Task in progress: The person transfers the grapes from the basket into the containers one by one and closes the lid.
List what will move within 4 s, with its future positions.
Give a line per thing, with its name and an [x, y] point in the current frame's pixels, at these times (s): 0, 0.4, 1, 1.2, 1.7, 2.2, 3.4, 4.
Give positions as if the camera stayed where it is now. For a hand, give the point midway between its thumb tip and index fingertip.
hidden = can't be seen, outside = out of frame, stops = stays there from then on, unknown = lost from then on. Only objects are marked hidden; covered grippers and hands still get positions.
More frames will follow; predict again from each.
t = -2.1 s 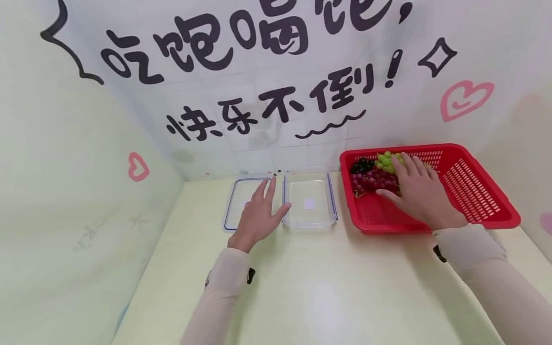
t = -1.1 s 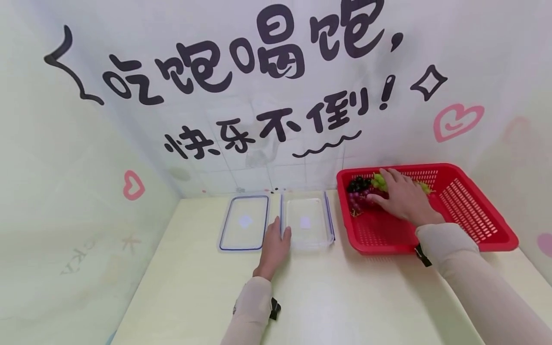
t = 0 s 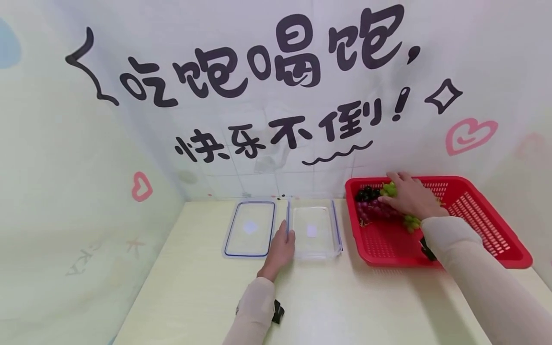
green grape bunch: [390, 191] [390, 191] [389, 193] [389, 193] [390, 191] [394, 187] [392, 184] [374, 175]
right hand: [374, 190] [377, 191] [379, 195] [381, 195] [381, 195] [383, 190] [384, 181] [368, 170]

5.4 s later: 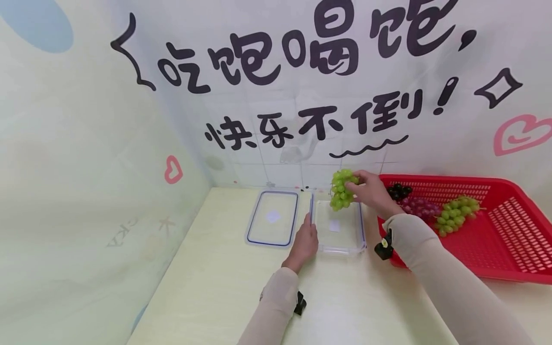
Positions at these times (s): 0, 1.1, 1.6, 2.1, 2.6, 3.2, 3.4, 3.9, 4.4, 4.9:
green grape bunch: [342, 189] [328, 208] [324, 208] [325, 208] [328, 208] stops
right hand: [339, 180] [324, 196] [321, 197] [322, 200] [329, 196] [341, 179] [359, 175] [389, 178] [403, 185] [404, 192]

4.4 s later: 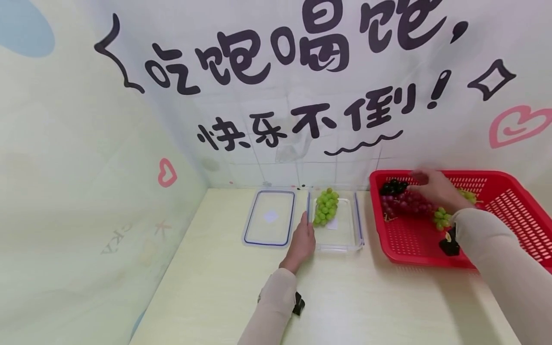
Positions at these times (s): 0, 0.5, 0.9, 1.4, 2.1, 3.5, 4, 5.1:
red grape bunch: [411, 202] [411, 202] [411, 202] [405, 199] [401, 202] [407, 191] [397, 181] [353, 179]
right hand: [399, 181] [400, 188] [396, 196] [395, 202] [390, 206] [397, 192] [388, 183] [344, 181]

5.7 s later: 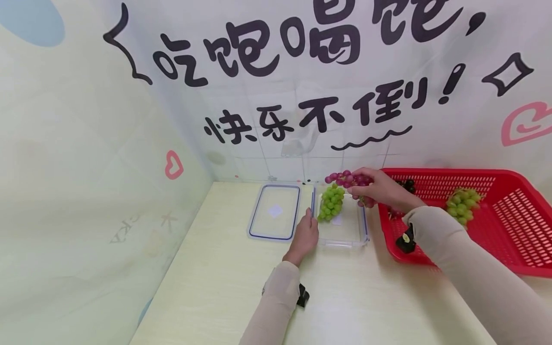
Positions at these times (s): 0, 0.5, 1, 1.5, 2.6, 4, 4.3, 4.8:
red grape bunch: [350, 182] [342, 191] [341, 197] [340, 201] [339, 205] [338, 226] stops
right hand: [340, 185] [332, 193] [331, 201] [333, 207] [331, 209] [339, 208] [346, 197] [378, 174]

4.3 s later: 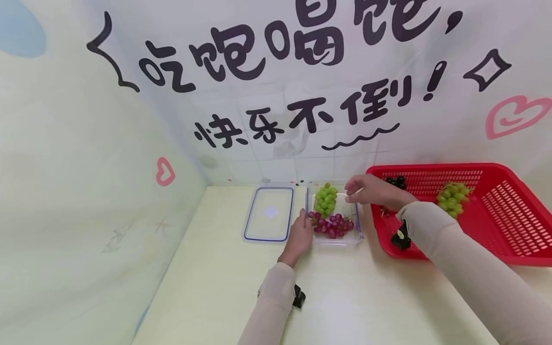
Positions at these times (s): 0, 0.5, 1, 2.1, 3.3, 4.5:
black grape bunch: [395, 183] [395, 183] [395, 183] [385, 187] [385, 176] [374, 168]
right hand: [337, 196] [368, 172] [383, 179] [380, 184] [386, 177] [374, 166]

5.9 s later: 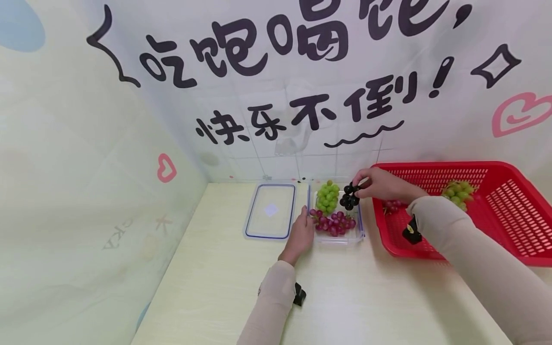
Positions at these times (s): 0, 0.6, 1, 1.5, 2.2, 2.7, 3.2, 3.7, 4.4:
black grape bunch: [349, 196] [343, 215] [344, 221] [349, 224] stops
right hand: [346, 192] [337, 209] [339, 216] [340, 219] [355, 189] [385, 176] [381, 186] [380, 196] [379, 204]

